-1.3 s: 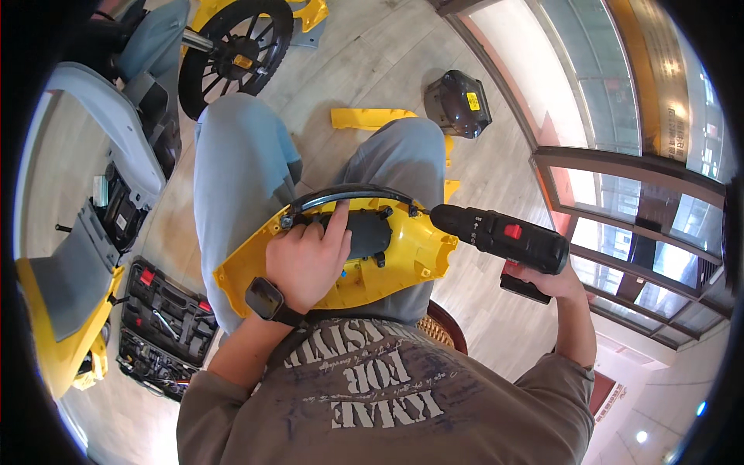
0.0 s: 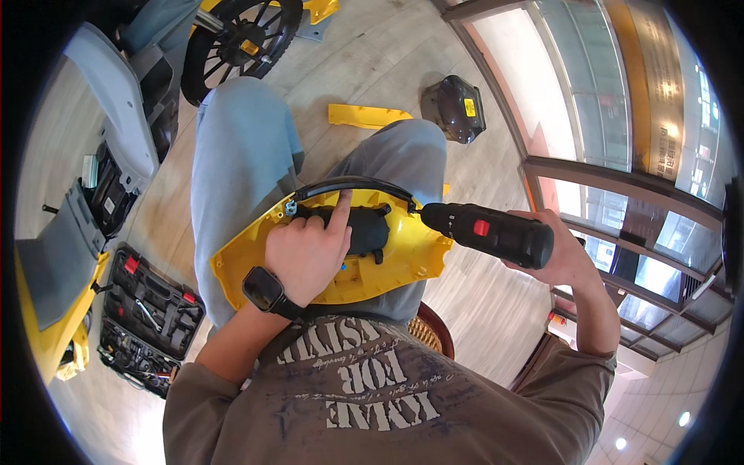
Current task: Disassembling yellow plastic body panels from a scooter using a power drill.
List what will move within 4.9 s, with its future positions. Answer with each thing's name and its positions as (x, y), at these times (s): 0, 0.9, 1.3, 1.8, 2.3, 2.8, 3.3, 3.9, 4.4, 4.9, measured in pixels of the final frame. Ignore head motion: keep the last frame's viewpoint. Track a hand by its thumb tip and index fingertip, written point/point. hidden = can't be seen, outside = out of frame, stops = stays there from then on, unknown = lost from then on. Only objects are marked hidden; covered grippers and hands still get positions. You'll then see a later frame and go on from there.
black cordless drill: (494, 234) (508, 259) (513, 265) (470, 293) (435, 301) (411, 312) (413, 311) (425, 331) (439, 337) (443, 329)
left hand: (342, 231)/(346, 189) (344, 230)/(349, 194) (339, 243)/(353, 229) (339, 266)/(351, 251) (279, 212)/(263, 198) (287, 220)/(269, 208) (265, 226)/(260, 203) (278, 240)/(299, 240) (328, 295)/(306, 276) (330, 289)/(316, 266)
right hand: (502, 265)/(501, 238) (527, 235)/(504, 218) (540, 252)/(525, 224) (457, 307)/(454, 270) (434, 296)/(439, 267) (424, 304)/(426, 276) (429, 303)/(426, 276) (433, 314)/(436, 288) (433, 323)/(437, 293) (433, 320)/(437, 290)

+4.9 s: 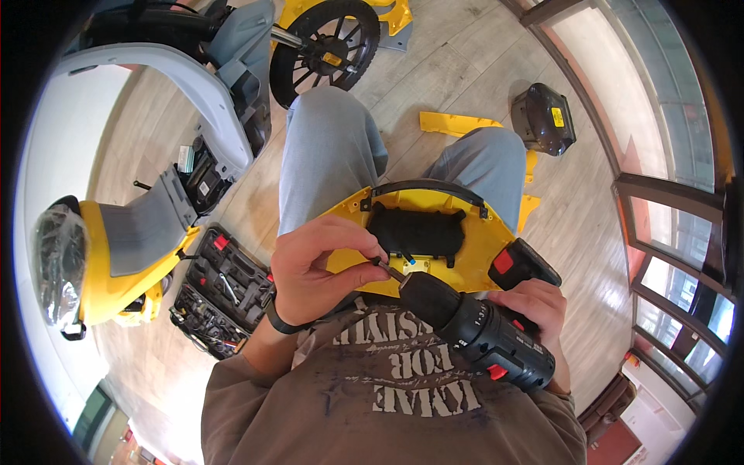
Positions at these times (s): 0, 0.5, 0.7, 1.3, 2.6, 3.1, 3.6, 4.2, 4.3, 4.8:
black cordless drill: (493, 338) (495, 337) (494, 335) (505, 311) (484, 277) (474, 260) (461, 216) (458, 209) stops
small black screw: (375, 260) (378, 265) (378, 265) (396, 228) hidden hidden hidden hidden hidden hidden
left hand: (384, 275)/(370, 249) (379, 284)/(376, 253) (382, 290)/(377, 253) (356, 223)/(348, 186) (371, 218)/(363, 201) (374, 216)/(364, 200) (378, 216)/(368, 199) stops
right hand: (486, 328)/(493, 295) (488, 328)/(493, 295) (487, 327)/(492, 295) (500, 308)/(505, 275) (484, 280)/(483, 240) (486, 272)/(482, 223) (484, 243)/(483, 200) (481, 236)/(484, 193) stops

